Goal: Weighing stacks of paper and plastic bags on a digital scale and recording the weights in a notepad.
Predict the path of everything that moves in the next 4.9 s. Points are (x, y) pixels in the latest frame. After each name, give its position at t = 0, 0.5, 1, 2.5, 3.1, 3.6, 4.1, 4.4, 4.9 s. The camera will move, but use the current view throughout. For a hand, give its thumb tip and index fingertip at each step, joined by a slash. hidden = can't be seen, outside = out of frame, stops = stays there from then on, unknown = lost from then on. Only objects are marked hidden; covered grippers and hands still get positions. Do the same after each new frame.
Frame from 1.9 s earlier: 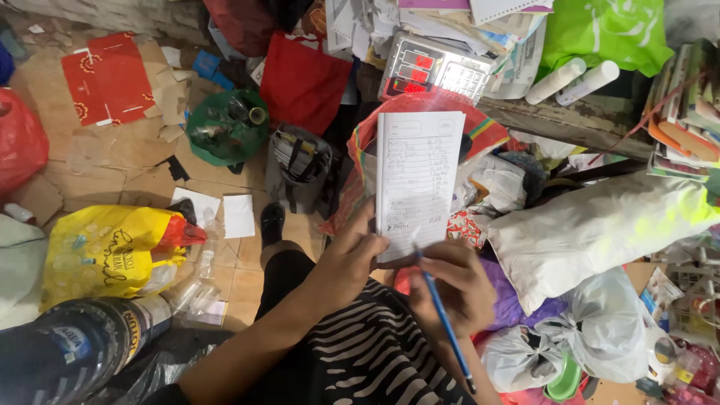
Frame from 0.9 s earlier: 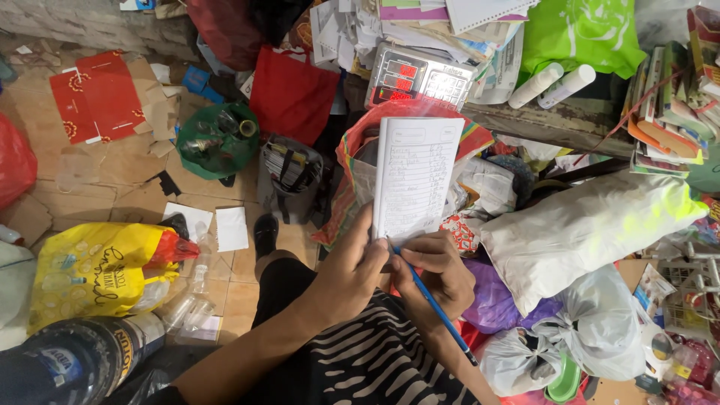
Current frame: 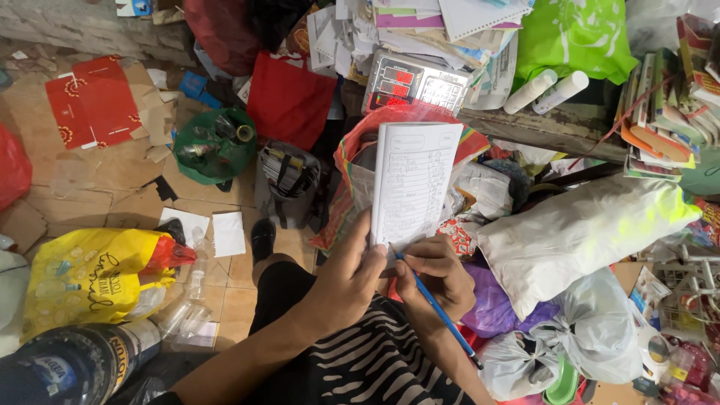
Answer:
white lined notepad: (414, 191) (408, 190) (410, 192) (388, 193) (376, 193) stops
blue pen: (435, 306) (435, 308) (437, 311) (449, 314) (444, 310) (445, 308) (450, 304) (448, 305) (443, 305)
left hand: (381, 247)/(389, 209) (377, 249)/(387, 209) (378, 252)/(385, 211) (383, 239)/(372, 200) (372, 235)/(360, 193) (376, 241)/(361, 188) (376, 240)/(361, 188) (374, 237)/(359, 187) (376, 237)/(365, 194)
right hand: (396, 259)/(412, 260) (396, 262)/(410, 263) (399, 261)/(414, 264) (414, 263)/(426, 256) (398, 258)/(414, 252) (398, 254)/(412, 251) (404, 252)/(419, 251) (404, 254)/(419, 253) (408, 253)/(425, 248)

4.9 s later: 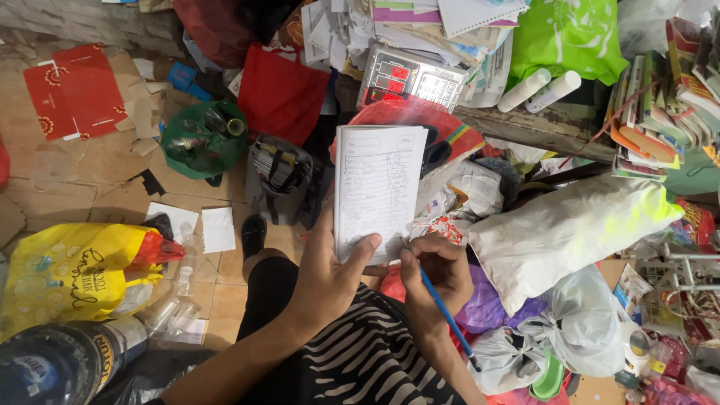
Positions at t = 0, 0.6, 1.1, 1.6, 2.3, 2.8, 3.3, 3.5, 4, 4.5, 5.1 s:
white lined notepad: (377, 194) (383, 197) (389, 198) (385, 196) (342, 182) (322, 154) (343, 148) (330, 173) (353, 225) (430, 263) (455, 261)
blue pen: (441, 306) (450, 305) (446, 308) (450, 306) (465, 254) (474, 181) (456, 187) (465, 230) outside outside (515, 387)
clear red-rimmed sack of shoes: (426, 168) (426, 168) (426, 168) (426, 168) (426, 168) (400, 150) (389, 162) (394, 184) (407, 275) (468, 334) (493, 316)
left hand: (374, 238)/(363, 194) (378, 240)/(368, 197) (381, 242)/(368, 194) (382, 239)/(372, 198) (351, 222)/(340, 194) (323, 181)/(323, 172) (336, 167)/(335, 158) (324, 191)/(323, 186) (342, 240)/(344, 236) (420, 276)/(419, 266) (453, 276)/(447, 270)
right hand: (406, 254)/(423, 248) (410, 257)/(423, 256) (410, 256)/(422, 255) (411, 255)/(422, 256) (437, 226)/(419, 237) (445, 173)/(454, 171) (441, 196)/(454, 193) (442, 224)/(445, 221) (430, 374)/(430, 382) outside (496, 369)/(499, 375)

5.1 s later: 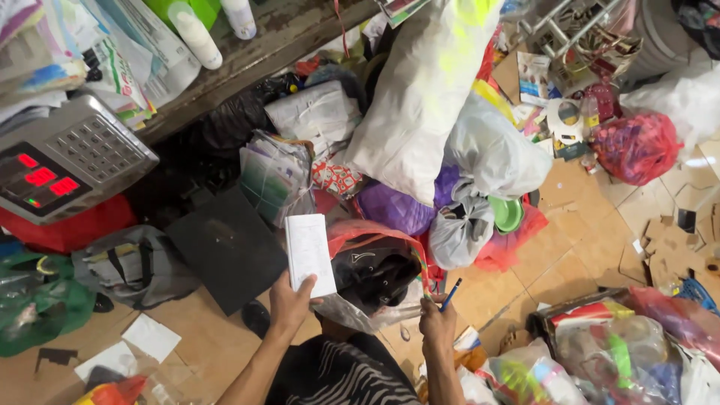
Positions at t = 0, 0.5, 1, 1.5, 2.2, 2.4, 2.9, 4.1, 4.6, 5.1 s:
white lined notepad: (309, 255) (303, 275) (287, 296) (281, 288) (274, 259) (288, 281) (344, 364) hidden hidden (238, 362)
blue pen: (448, 299) (437, 330) (396, 383) (399, 361) (418, 345) (408, 359) hidden hidden hidden hidden
clear red-rimmed sack of shoes: (374, 277) (365, 300) (338, 320) (338, 306) (322, 202) stops
knotted red plastic bag: (360, 256) (360, 256) (360, 256) (360, 256) (360, 256) (360, 256) (360, 256) (365, 217) (366, 245) (387, 295)
left hand: (314, 275)/(311, 267) (307, 297)/(303, 290) (285, 317)/(282, 310) (283, 308)/(278, 301) (280, 282)/(275, 270) (288, 305)/(285, 296) (334, 390)/(339, 375) unknown
right hand: (424, 296)/(430, 300) (412, 332)/(416, 334) (374, 377)/(378, 379) (382, 354)/(382, 359) (403, 346)/(400, 342) (396, 372)/(393, 362) (335, 390)/(338, 365) (354, 227)/(365, 219) (372, 261)/(375, 267) (398, 312)/(403, 317)

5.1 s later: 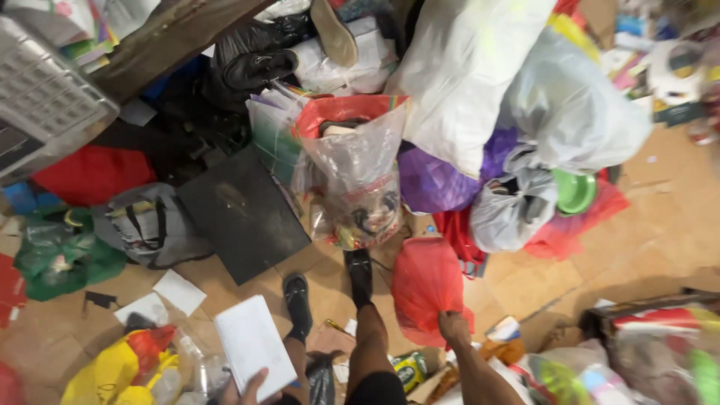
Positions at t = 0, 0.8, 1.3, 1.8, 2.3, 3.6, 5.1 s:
white lined notepad: (254, 348) (168, 374) (96, 376) (87, 375) (89, 378) (124, 269) (268, 303)
blue pen: hidden hidden (154, 377) (146, 368) (146, 373) (250, 295) outside
knotted red plastic bag: (429, 289) (353, 291) (280, 206) (240, 216) (258, 219) (199, 234) (199, 234)
left hand: (263, 374)/(256, 358) (184, 356)/(178, 344) (112, 387)/(111, 380) (104, 386)/(103, 379) (107, 388)/(102, 381) (123, 303)/(153, 282) (269, 382)/(264, 317)
right hand: (440, 309)/(445, 316) (400, 281)/(394, 296) (308, 221)/(313, 220) (257, 210)/(270, 219) (277, 208)/(286, 219) (248, 284)/(248, 286) (289, 380)/(286, 373)

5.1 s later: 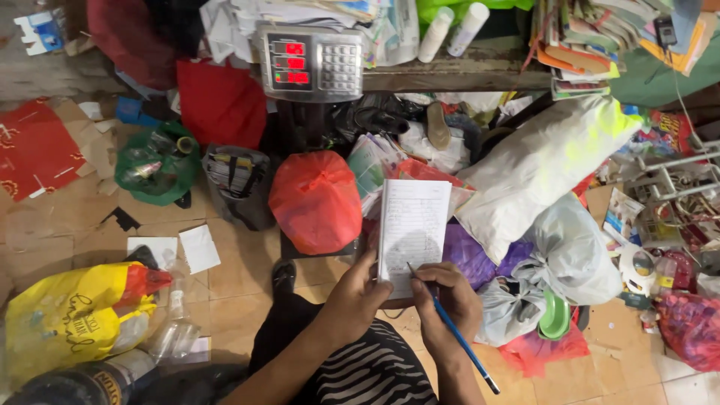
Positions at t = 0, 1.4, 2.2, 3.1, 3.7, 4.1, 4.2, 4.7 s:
white lined notepad: (413, 237) (116, 168) (152, 174) (173, 161) (173, 163) stops
blue pen: (453, 328) (299, 233) (182, 293) (172, 307) (173, 302) (171, 305) (177, 304) (178, 308)
left hand: (389, 284)/(397, 247) (112, 212)/(124, 190) (124, 237)/(143, 189) (141, 242)/(154, 191) (144, 244)/(155, 194) (138, 245)/(150, 193) (141, 246)/(151, 195) (141, 251)/(146, 200)
right hand: (417, 282)/(424, 274) (280, 204)/(282, 203) (147, 245)/(146, 235) (138, 251)/(145, 250) (136, 253)/(146, 252) (136, 254)/(144, 252) (141, 254)/(150, 252) (145, 253)/(151, 256)

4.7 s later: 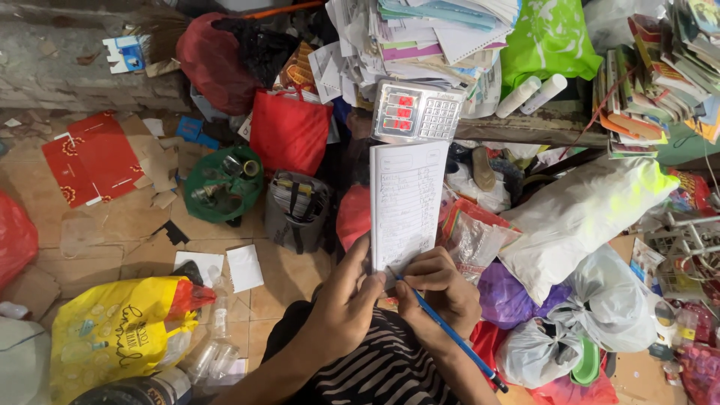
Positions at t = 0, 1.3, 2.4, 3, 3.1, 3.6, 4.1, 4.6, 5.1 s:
white lined notepad: (406, 207) (400, 210) (376, 219) (382, 219) stops
blue pen: (448, 330) (449, 334) (440, 342) (447, 337) (448, 339) (451, 339) (453, 336) (452, 339) (454, 344)
right hand: (398, 280)/(413, 283) (398, 283)/(413, 287) (401, 293)/(417, 286) (406, 285)/(420, 288) (407, 285)/(420, 287) (410, 286)/(424, 288) (413, 289)/(426, 290) stops

